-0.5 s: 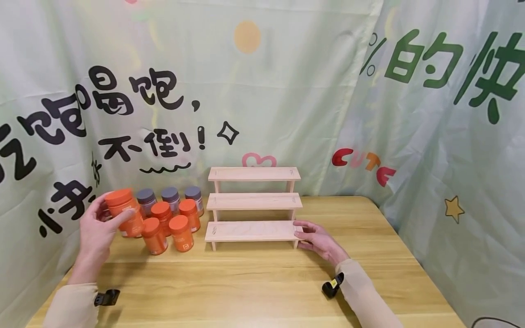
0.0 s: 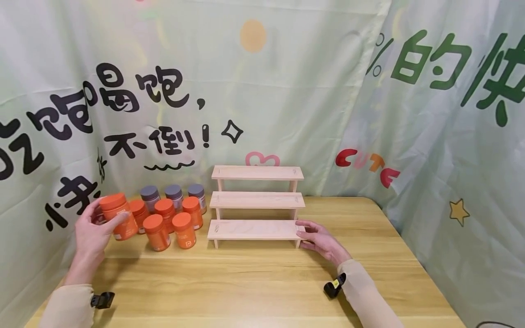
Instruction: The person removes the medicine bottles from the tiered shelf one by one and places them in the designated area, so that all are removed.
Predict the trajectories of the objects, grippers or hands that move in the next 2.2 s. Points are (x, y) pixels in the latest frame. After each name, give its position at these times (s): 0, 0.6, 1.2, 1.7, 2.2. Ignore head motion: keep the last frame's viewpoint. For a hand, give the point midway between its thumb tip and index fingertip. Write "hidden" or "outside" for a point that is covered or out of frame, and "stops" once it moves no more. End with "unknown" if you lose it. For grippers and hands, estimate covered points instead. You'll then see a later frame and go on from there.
orange medicine bottle: (119, 217) (124, 224) (125, 235) stops
left hand: (118, 206) (125, 216) (125, 230) (125, 227) (122, 205)

